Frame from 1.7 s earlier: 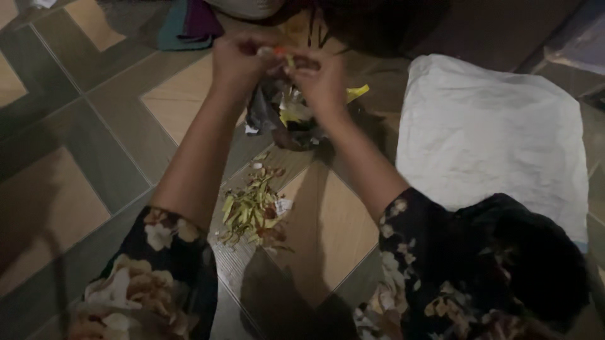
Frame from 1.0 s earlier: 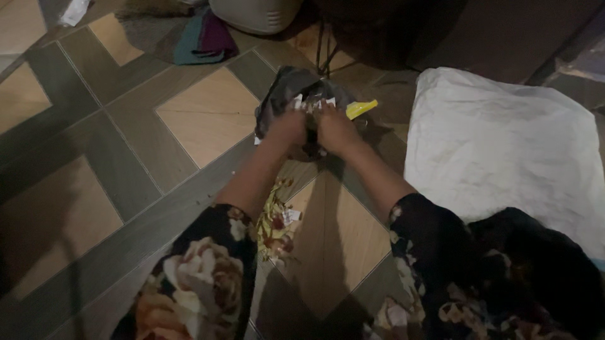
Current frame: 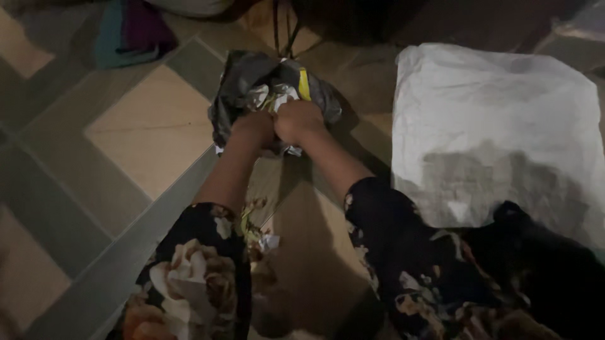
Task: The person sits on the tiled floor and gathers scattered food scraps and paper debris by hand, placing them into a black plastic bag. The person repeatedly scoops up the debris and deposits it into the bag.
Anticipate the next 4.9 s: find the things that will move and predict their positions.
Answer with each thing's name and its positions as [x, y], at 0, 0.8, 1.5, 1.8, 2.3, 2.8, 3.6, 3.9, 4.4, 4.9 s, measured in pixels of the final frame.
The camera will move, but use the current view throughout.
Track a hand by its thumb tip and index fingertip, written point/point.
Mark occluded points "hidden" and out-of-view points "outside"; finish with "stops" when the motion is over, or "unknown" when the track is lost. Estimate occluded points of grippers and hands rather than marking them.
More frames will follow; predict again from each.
pile of green vegetable scraps: [256, 236] [256, 236] [220, 251] [214, 264] [195, 249] [189, 249] [171, 259] [171, 259] [180, 253] [199, 249]
white paper scrap: [269, 242] [269, 242] [269, 242] [248, 251] [221, 232] [221, 232] [221, 232] [221, 232] [221, 232] [229, 229]
left hand: [272, 139]/[267, 130] [236, 108]/[233, 85] [221, 314]/[212, 269] [185, 294]/[139, 287] [159, 256]/[135, 236] [73, 324]/[45, 311] outside [154, 336]/[124, 324] [101, 304]/[58, 295] [124, 251]/[93, 232]
right hand: [279, 120]/[286, 121] [267, 140]/[262, 114] [254, 332]/[243, 286] [234, 293]/[244, 254] [183, 318]/[168, 293] [173, 313]/[166, 269] outside/[137, 333] [159, 337]/[138, 311] [173, 296]/[161, 263] [215, 228]/[217, 208]

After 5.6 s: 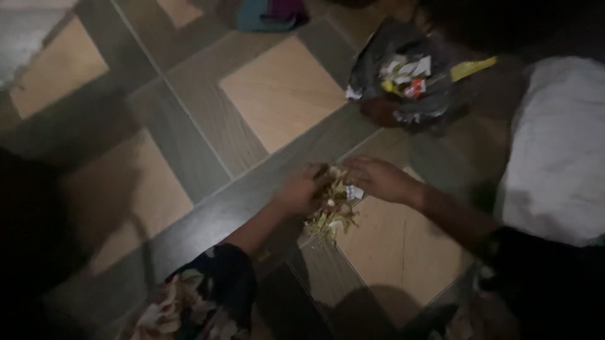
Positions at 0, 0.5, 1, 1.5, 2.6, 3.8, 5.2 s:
pile of green vegetable scraps: [331, 203] [326, 204] [334, 196] [325, 198] [341, 191] [356, 184] [365, 197]
white paper scrap: [354, 193] [354, 193] [354, 193] hidden [323, 202] [340, 172] [437, 19]
left hand: [328, 205]/[330, 179] [328, 177]/[328, 164] [316, 192]/[312, 187] [369, 200]/[366, 192] [325, 200]/[309, 185] [350, 174]/[342, 172] outside
right hand: [351, 181]/[343, 163] [402, 204]/[390, 191] [379, 200]/[369, 193] [386, 185]/[373, 182] [384, 188]/[367, 178] [356, 172]/[356, 157] [444, 31]/[446, 15]

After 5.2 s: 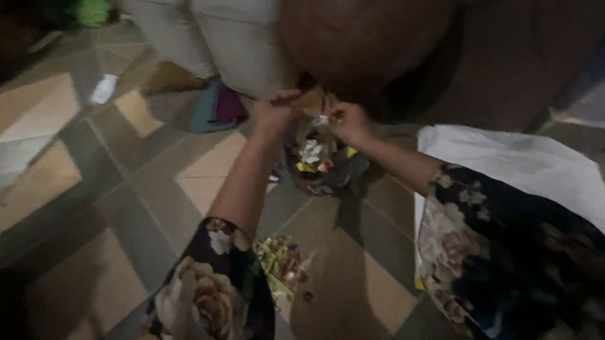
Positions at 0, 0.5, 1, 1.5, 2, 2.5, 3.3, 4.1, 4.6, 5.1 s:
pile of green vegetable scraps: [278, 266] [278, 266] [267, 267] [250, 273] [250, 282] [255, 285] [253, 272] [244, 279] [258, 272] [256, 270]
white paper scrap: [321, 120] [320, 147] [319, 174] stops
left hand: [300, 102]/[298, 91] [297, 133]/[302, 120] [262, 266]/[253, 233] [229, 273]/[217, 256] [240, 291]/[233, 286] [239, 275]/[238, 268] [257, 287]/[252, 283] [278, 277]/[271, 270] [269, 280]/[257, 266] [237, 278]/[229, 271]
right hand: [332, 126]/[331, 115] [333, 141]/[320, 131] [294, 243]/[275, 242] [268, 254]/[261, 248] [259, 265]/[257, 261] [265, 272]/[255, 268] [294, 242]/[290, 242] [295, 250]/[282, 238] [289, 246]/[287, 243] [275, 242]/[271, 237]

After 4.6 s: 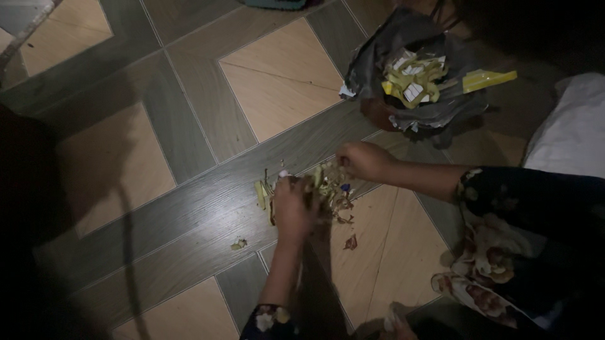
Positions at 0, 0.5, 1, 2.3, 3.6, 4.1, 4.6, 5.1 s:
left hand: [318, 200]/[307, 182] [284, 189]/[276, 179] [275, 195]/[275, 181] [311, 185]/[311, 176] [332, 172]/[330, 168] [310, 163]/[309, 152] [414, 67]/[405, 57] [385, 53]/[382, 44]
right hand: [345, 168]/[342, 164] [333, 161]/[328, 154] [343, 169]/[333, 168] [337, 179]/[330, 172] [350, 179]/[347, 168] [351, 181]/[358, 173] [434, 66]/[440, 60] [439, 31]/[437, 20]

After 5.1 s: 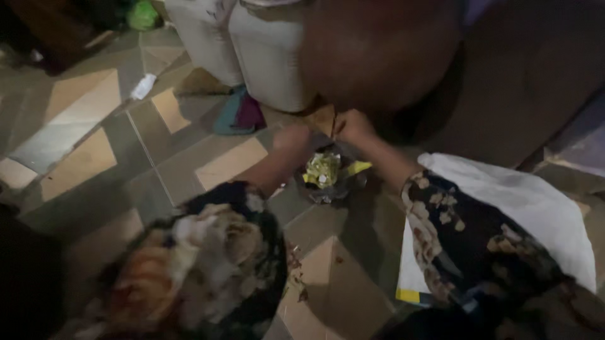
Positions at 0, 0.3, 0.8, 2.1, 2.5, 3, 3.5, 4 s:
pile of green vegetable scraps: [294, 269] [294, 269] [280, 257] [266, 230] [261, 229] [258, 229] [266, 231] [264, 235]
left hand: [304, 152]/[302, 147] [255, 209]/[250, 203] [261, 285]/[271, 278] [246, 272]/[251, 269] [245, 239]/[249, 225] [243, 231]/[243, 218] [257, 221]/[264, 214] [265, 226]/[268, 223]
right hand: [337, 136]/[335, 131] [309, 175]/[308, 167] [279, 277]/[277, 270] [287, 255]/[307, 233] [278, 253]/[271, 244] [272, 248]/[270, 233] [279, 236]/[282, 226] [274, 233]/[274, 228]

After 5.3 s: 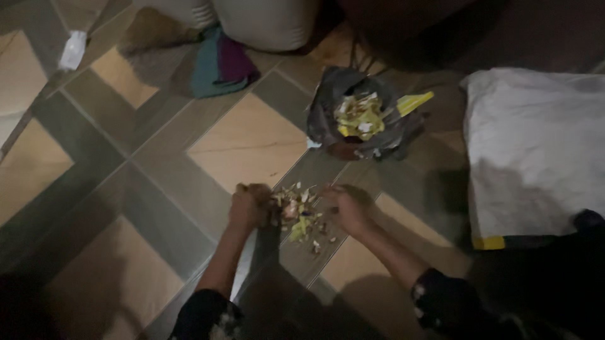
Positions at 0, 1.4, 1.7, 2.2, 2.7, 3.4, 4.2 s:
pile of green vegetable scraps: [296, 212] [310, 219] [311, 214] [339, 222] stops
left hand: [269, 201]/[266, 189] [288, 204]/[292, 188] [280, 193]/[281, 191] [293, 161]/[293, 160] [310, 30]/[312, 27] [339, 82]/[324, 80] [347, 52]/[346, 64]
right hand: [327, 209]/[320, 191] [327, 213]/[320, 201] [328, 200]/[327, 195] [334, 147]/[332, 140] [386, 46]/[386, 37] [396, 30]/[396, 24] [390, 39]/[387, 29]

